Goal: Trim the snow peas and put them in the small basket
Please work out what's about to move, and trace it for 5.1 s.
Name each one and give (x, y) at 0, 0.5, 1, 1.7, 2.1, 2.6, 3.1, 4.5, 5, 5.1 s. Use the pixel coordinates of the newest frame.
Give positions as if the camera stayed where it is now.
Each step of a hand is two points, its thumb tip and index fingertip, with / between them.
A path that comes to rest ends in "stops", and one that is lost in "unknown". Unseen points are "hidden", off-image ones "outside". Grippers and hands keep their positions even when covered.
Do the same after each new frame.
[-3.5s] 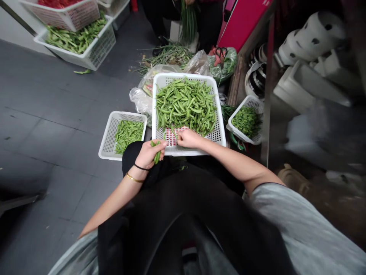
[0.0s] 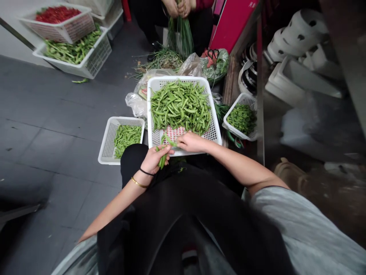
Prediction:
handful of snow peas: (162, 159) (164, 166) (170, 165) (143, 154) (153, 159) (163, 165) (164, 168) (164, 163) (163, 161) (157, 156)
left hand: (172, 147)/(170, 149) (175, 160)/(176, 156) (181, 172)/(179, 167) (148, 146)/(148, 144) (163, 149)/(162, 147) (175, 160)/(173, 152) (176, 166)/(175, 161) (175, 157)/(171, 153) (171, 152)/(166, 149) (166, 148)/(159, 144)
right hand: (177, 145)/(180, 147) (198, 133)/(196, 138) (178, 160)/(181, 166) (175, 137)/(174, 136) (173, 139)/(175, 141) (179, 161)/(180, 163) (178, 160)/(180, 159) (174, 156)/(179, 157) (185, 152)/(189, 156) (190, 146)/(193, 151)

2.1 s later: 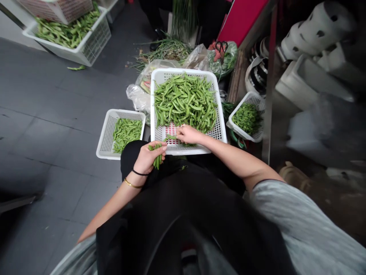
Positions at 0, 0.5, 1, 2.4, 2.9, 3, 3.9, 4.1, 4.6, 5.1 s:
handful of snow peas: (157, 158) (169, 166) (169, 168) (170, 163) (168, 161) (162, 156) hidden hidden hidden hidden
handful of snow peas: hidden hidden hidden hidden hidden hidden hidden hidden (172, 138) (183, 163)
left hand: (168, 148)/(166, 145) (182, 161)/(179, 152) (182, 167)/(181, 161) (181, 158)/(177, 153) (177, 152)/(171, 148) (172, 147)/(164, 142) unknown
right hand: (177, 137)/(179, 139) (186, 162)/(186, 164) (184, 161)/(185, 159) (180, 156)/(184, 157) (192, 153)/(195, 157) (198, 146)/(199, 151) (192, 140)/(189, 141) (179, 129)/(181, 133) (174, 147)/(180, 150) (191, 150)/(194, 155)

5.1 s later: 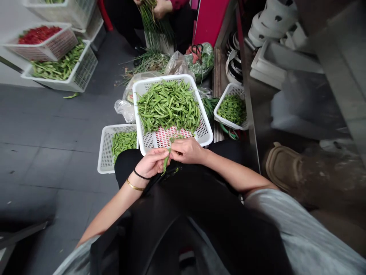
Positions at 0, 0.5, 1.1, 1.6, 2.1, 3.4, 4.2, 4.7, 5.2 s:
handful of snow peas: (165, 163) (163, 164) (164, 144) (164, 142) (155, 143) (158, 155) (147, 142) (138, 139) (129, 144)
left hand: (169, 153)/(170, 158) (172, 155)/(174, 160) (162, 140)/(161, 141) (166, 143)/(161, 143) (157, 150)/(160, 142) (165, 148)/(168, 154) (154, 139)/(155, 139) (137, 128)/(143, 133) (131, 141)/(133, 141)
right hand: (172, 149)/(176, 154) (177, 151)/(180, 155) (174, 146)/(176, 146) (169, 138)/(171, 144) (193, 110)/(194, 110) (165, 149)/(169, 148) (161, 135)/(169, 142) (159, 125)/(162, 131) (161, 143)/(165, 141)

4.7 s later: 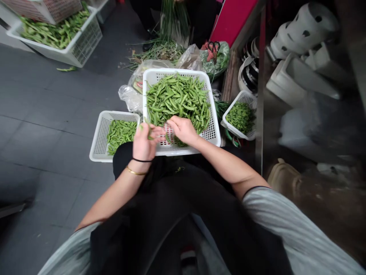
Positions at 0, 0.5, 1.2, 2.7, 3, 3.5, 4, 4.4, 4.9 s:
handful of snow peas: (148, 134) (138, 139) (176, 139) (155, 137) (158, 132) (152, 137) (165, 135) (172, 151) (156, 139)
left hand: (149, 122)/(154, 128) (142, 135)/(143, 136) (185, 138)/(176, 141) (160, 133)/(160, 132) (161, 125)/(162, 125) (158, 130)/(158, 130) (179, 134)/(177, 135) (182, 149)/(182, 153) (171, 136)/(168, 136)
right hand: (170, 122)/(172, 128) (166, 140)/(169, 138) (182, 132)/(184, 136) (195, 116)/(199, 119) (169, 144)/(171, 146) (193, 119)/(196, 122) (189, 137)/(192, 141) (184, 144)/(185, 146) (189, 139)/(189, 135)

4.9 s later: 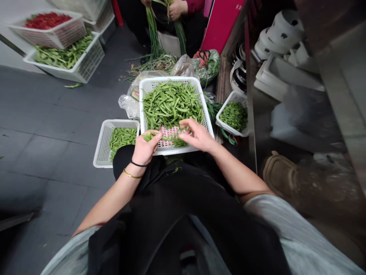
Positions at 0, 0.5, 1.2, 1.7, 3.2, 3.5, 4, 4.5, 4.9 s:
handful of snow peas: (149, 137) (158, 139) (147, 139) (154, 130) (147, 134) (150, 136) (135, 136) (149, 137) (155, 139)
left hand: (162, 134)/(161, 135) (169, 144)/(164, 142) (160, 137)/(157, 140) (168, 126)/(166, 127) (160, 131)/(152, 133) (163, 133)/(160, 136) (138, 126)/(139, 134) (162, 136)/(157, 136) (170, 135)/(164, 138)
right hand: (179, 136)/(180, 132) (170, 136)/(175, 143) (189, 122)/(190, 127) (171, 135)/(171, 136) (175, 132)/(176, 130) (166, 128)/(169, 135) (175, 138)/(178, 141) (196, 119)/(197, 121) (194, 120)/(196, 123)

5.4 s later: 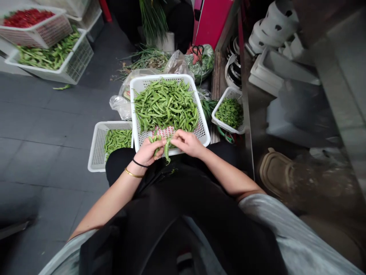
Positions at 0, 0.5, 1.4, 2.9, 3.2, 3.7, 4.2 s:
handful of snow peas: (156, 144) (156, 139) (151, 143) (151, 161) (146, 148) (137, 149) (147, 157)
left hand: (168, 141)/(165, 144) (165, 136)/(161, 138) (162, 143)/(158, 145) (163, 157)/(162, 161) (154, 139)/(151, 143) (151, 144)/(149, 144) (162, 162)/(158, 160)
right hand: (170, 144)/(174, 145) (183, 135)/(185, 142) (162, 136)/(165, 142) (164, 154)/(168, 157) (174, 141)/(177, 147) (160, 147)/(165, 151) (157, 157)/(164, 159)

